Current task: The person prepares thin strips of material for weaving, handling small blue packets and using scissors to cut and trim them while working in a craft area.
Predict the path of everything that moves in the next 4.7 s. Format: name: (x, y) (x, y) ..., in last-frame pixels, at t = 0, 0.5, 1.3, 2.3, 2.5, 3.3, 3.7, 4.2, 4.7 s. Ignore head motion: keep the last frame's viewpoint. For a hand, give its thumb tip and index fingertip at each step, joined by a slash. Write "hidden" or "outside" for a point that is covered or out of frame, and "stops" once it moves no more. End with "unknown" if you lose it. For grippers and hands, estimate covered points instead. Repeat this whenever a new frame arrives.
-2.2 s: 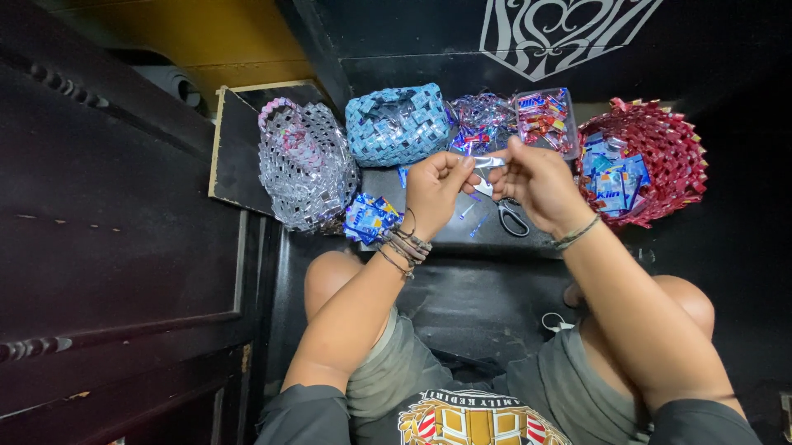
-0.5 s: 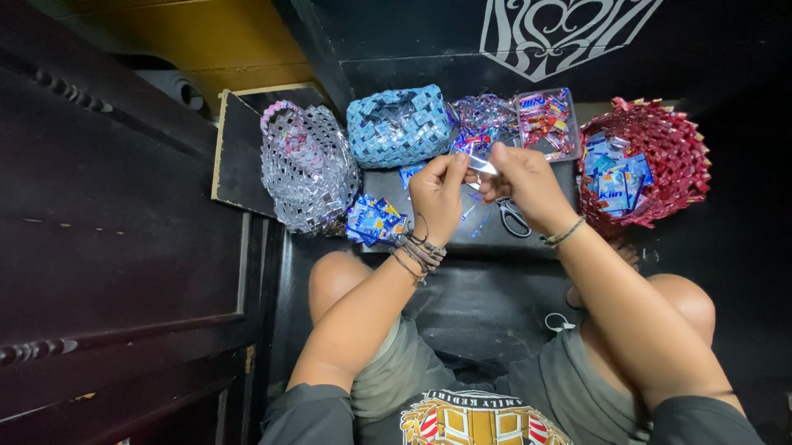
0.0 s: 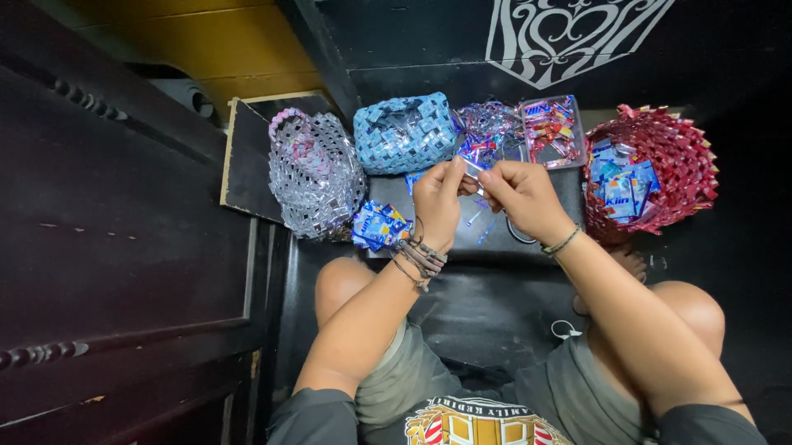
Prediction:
left hand: (459, 160)/(472, 176) (470, 163)/(480, 178) (443, 154)/(475, 169) (472, 163)/(480, 176) (468, 161)/(478, 179) (460, 162)/(474, 182) (485, 177)/(486, 179) (471, 168)/(472, 172) (467, 166)/(468, 171)
right hand: (482, 173)/(488, 196) (477, 175)/(483, 203) (486, 180)/(485, 202) (504, 178)/(500, 198) (514, 167)/(495, 181) (491, 173)/(491, 191) (492, 184)/(496, 199) (503, 175)/(501, 191) (496, 178)/(489, 165)

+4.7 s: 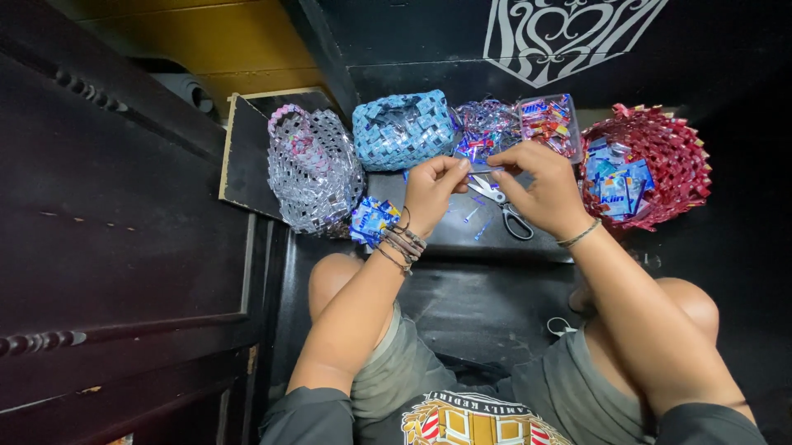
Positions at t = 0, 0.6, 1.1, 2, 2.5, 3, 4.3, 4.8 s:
right hand: (495, 175)/(489, 163) (503, 164)/(503, 149) (497, 172)/(498, 157) (489, 171)/(488, 160) (492, 169)/(486, 165) (486, 171)/(483, 168) (488, 190)/(483, 185) (479, 177)/(491, 170)

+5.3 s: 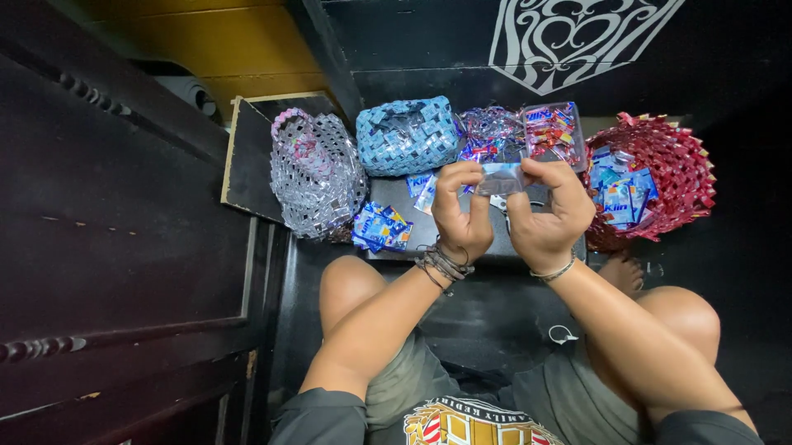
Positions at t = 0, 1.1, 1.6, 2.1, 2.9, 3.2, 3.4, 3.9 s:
silver foil wrapper strip: (501, 178) (504, 213) (495, 220) (499, 199) (493, 190) (489, 188) (493, 182) (491, 162)
left hand: (481, 179)/(483, 177) (494, 219)/(491, 218) (481, 228)/(474, 219) (487, 203)/(475, 207) (489, 193)/(475, 195) (484, 187)/(473, 192) (479, 183)/(478, 179) (480, 167)/(473, 163)
right hand: (523, 179)/(523, 161) (520, 212)/(522, 212) (524, 230)/(530, 232) (509, 207)/(505, 191) (503, 192)/(506, 195) (502, 193)/(506, 196) (511, 182)/(513, 166) (508, 178)/(507, 149)

